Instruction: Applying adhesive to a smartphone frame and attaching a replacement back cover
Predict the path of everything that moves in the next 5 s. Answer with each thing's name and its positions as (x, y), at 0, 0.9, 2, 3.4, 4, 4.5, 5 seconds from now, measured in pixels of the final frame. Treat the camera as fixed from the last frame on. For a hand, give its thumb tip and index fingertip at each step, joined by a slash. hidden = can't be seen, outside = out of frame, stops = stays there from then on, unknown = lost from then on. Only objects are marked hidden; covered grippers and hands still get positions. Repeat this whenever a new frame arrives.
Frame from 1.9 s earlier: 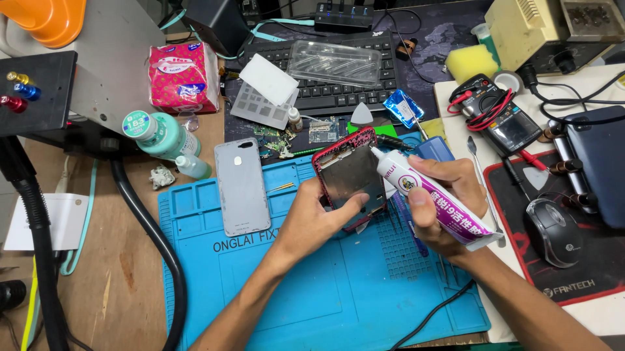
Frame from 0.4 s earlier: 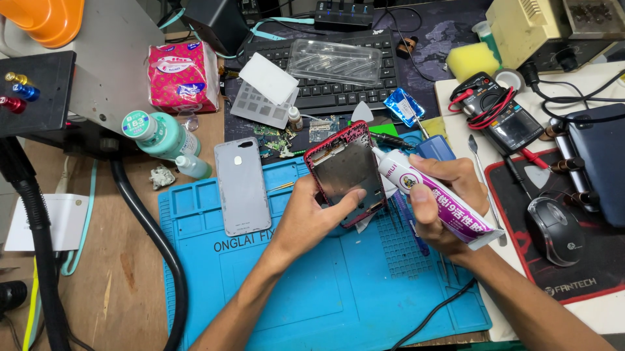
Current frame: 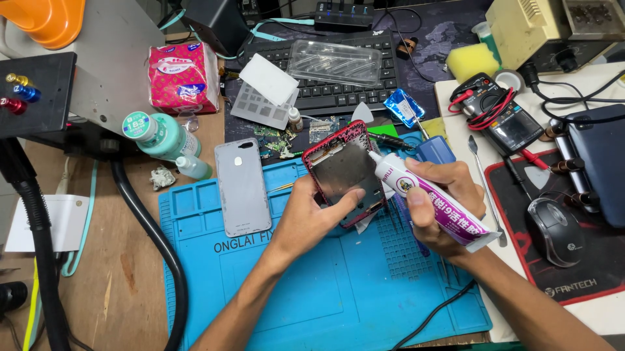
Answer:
red smartphone frame: (345, 174) (340, 170) (333, 166) (321, 160) (315, 158) (311, 155) (306, 152)
purple and white adhesive tube: (433, 202) (429, 203) (423, 205) (421, 206) (419, 207) (417, 207) (428, 206)
left hand: (356, 193)/(360, 185) (353, 190)/(357, 178) (347, 185)/(348, 176) (346, 178)/(345, 166) (344, 176)/(341, 162) (342, 174)/(337, 160) (335, 167)/(328, 151)
right hand: (417, 183)/(420, 170) (415, 184)/(417, 173) (405, 183)/(407, 173) (405, 187)/(406, 178) (403, 188)/(403, 179) (402, 187)/(401, 179) (409, 185)/(412, 173)

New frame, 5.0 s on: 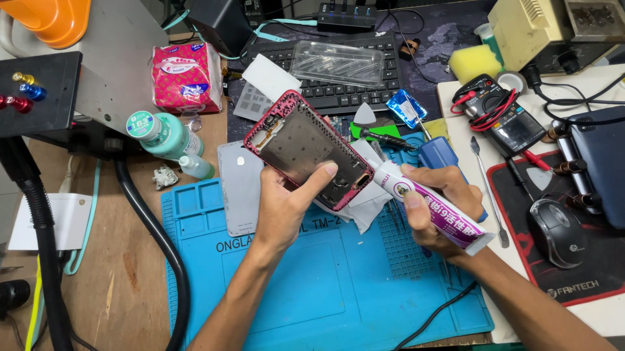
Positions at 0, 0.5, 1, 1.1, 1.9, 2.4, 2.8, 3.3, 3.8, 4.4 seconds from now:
red smartphone frame: (309, 151) (304, 149) (303, 149) (303, 149) (299, 146) (345, 186) (363, 189) (338, 156) (343, 175) (350, 178)
purple and white adhesive tube: (430, 206) (424, 208) (423, 207) (421, 208) (446, 185) (466, 130) (439, 136) (421, 152) (440, 191) (435, 191)
left hand: (337, 166)/(331, 151) (333, 164)/(323, 145) (333, 164)/(322, 145) (332, 162)/(322, 142) (331, 157)/(317, 133) (355, 208)/(357, 173) (355, 201)/(355, 160) (332, 165)/(318, 131) (353, 175)/(339, 146) (357, 180)/(346, 147)
right hand: (411, 185)/(414, 173) (404, 189)/(405, 179) (403, 188)/(403, 178) (400, 188)/(401, 179) (431, 167)/(435, 146) (436, 135)/(452, 96) (385, 162)/(421, 107) (368, 172)/(404, 120) (421, 178)/(427, 153) (419, 176)/(426, 159)

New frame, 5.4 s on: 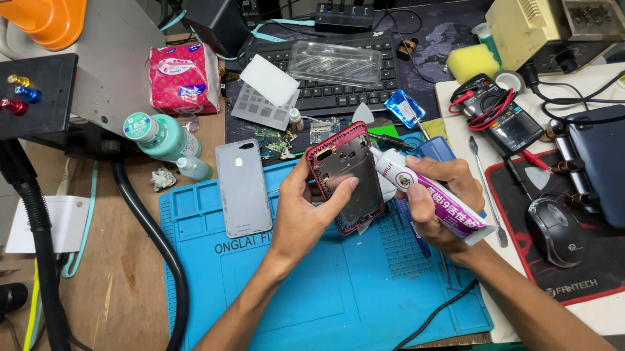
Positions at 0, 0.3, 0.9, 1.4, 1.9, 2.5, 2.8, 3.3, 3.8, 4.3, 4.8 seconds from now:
red smartphone frame: (346, 178) (344, 177) (342, 175) (338, 173) (337, 171) (333, 168) (330, 168) (325, 164) (320, 162) (314, 159) (309, 156)
purple and white adhesive tube: (433, 196) (432, 197) (429, 199) (424, 202) (423, 203) (423, 204) (421, 205) (420, 206) (419, 206) stops
left hand: (355, 181)/(343, 149) (353, 180)/(342, 148) (350, 178)/(337, 147) (347, 176)/(333, 148) (343, 175)/(328, 149) (339, 171)/(323, 146) (338, 171)/(322, 147) (335, 166)/(316, 144) (331, 163)/(311, 139) (324, 159)/(301, 132) (318, 155)/(292, 129)
right hand: (417, 180)/(422, 166) (416, 180)/(420, 167) (411, 185)/(417, 173) (405, 186)/(408, 175) (405, 187)/(408, 176) (406, 188)/(407, 179) (405, 189)/(403, 180) (404, 189)/(402, 179) (402, 189)/(401, 179) (402, 191)/(401, 180) (401, 194)/(400, 183)

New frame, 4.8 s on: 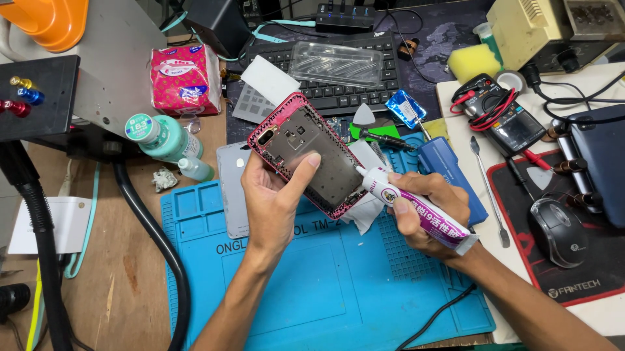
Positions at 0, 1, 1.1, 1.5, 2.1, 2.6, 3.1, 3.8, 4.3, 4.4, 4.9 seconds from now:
red smartphone frame: (309, 156) (300, 153) (299, 153) (296, 151) (312, 166) (343, 173) stops
purple and white adhesive tube: (416, 209) (416, 209) (415, 210) (417, 209) (446, 163) (419, 171) (408, 182) (271, 181) (263, 165) (265, 166) (346, 159)
grey phone back cover: (243, 188) (243, 188) (243, 188) (243, 188) (243, 188) (243, 188) (243, 188) (243, 188) (241, 181) (238, 184) (271, 178)
left hand: (318, 154)/(292, 129) (305, 152)/(276, 127) (304, 151)/(275, 126) (300, 150)/(271, 125) (316, 156)/(294, 127) (345, 169)/(325, 147) (311, 150)/(295, 133) (221, 177)/(188, 150) (234, 190)/(187, 155) (230, 193)/(180, 155) (255, 177)/(262, 137)
right hand: (402, 194)/(400, 183) (404, 192)/(400, 181) (401, 193)/(398, 184) (401, 194)/(399, 183) (428, 149)/(439, 125) (396, 162)/(403, 138) (387, 172)/(391, 149) (240, 187)/(245, 149) (237, 169)/(244, 137) (239, 173)/(246, 137) (322, 150)/(315, 120)

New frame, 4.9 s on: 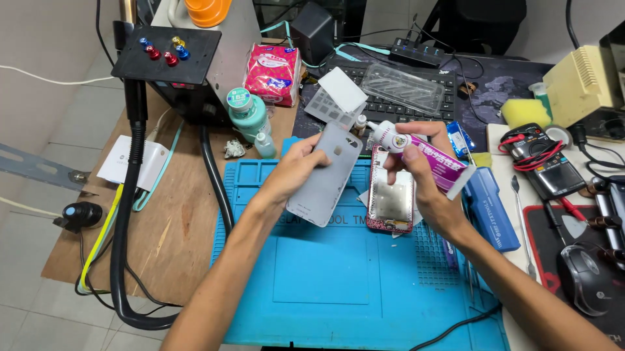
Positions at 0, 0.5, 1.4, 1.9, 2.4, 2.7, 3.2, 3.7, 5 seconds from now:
purple and white adhesive tube: (423, 159) (493, 194) (469, 208) stops
grey phone back cover: (325, 175) (378, 197) (372, 217) (370, 221) (369, 219) (370, 217) (368, 216) (369, 213) (366, 210)
left hand: (327, 164)/(338, 134) (391, 163)/(425, 148) (390, 175)/(424, 174) (384, 188)/(414, 185) (387, 185)/(416, 182) (390, 176)/(422, 170) (385, 182)/(414, 177) (391, 172)/(424, 164) (385, 169)/(420, 159)
right hand: (407, 146)/(401, 124) (482, 181)/(477, 163) (456, 202)/(458, 187) (454, 198)/(455, 186) (455, 199)/(457, 188) (456, 197)/(454, 188) stops

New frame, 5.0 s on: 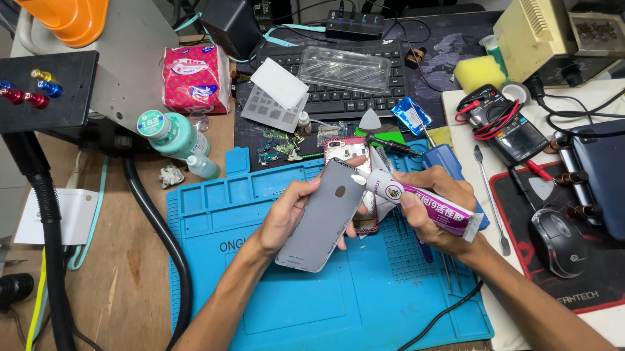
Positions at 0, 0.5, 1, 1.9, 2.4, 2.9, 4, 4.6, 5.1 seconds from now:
purple and white adhesive tube: (424, 202) (424, 202) (424, 202) (423, 202) (423, 203) (421, 205) (414, 212) (412, 214) (430, 203)
grey phone back cover: (321, 216) (319, 214) (318, 212) (315, 210) (314, 209) (313, 208) (313, 208) (311, 206) (308, 195)
left hand: (317, 183)/(360, 159) (314, 180)/(359, 155) (309, 178)/(354, 155) (305, 168)/(358, 160) (303, 170)/(351, 158) (302, 169)/(349, 158) (303, 168)/(351, 156) (300, 174)/(342, 153) (308, 168)/(344, 175)
right hand: (405, 189)/(403, 181) (404, 188)/(403, 182) (405, 187)/(403, 181) (403, 186)/(402, 180) (403, 187)/(400, 180) (404, 189)/(402, 184) (397, 199)/(395, 195) (395, 201)/(392, 197) (416, 192)/(413, 175)

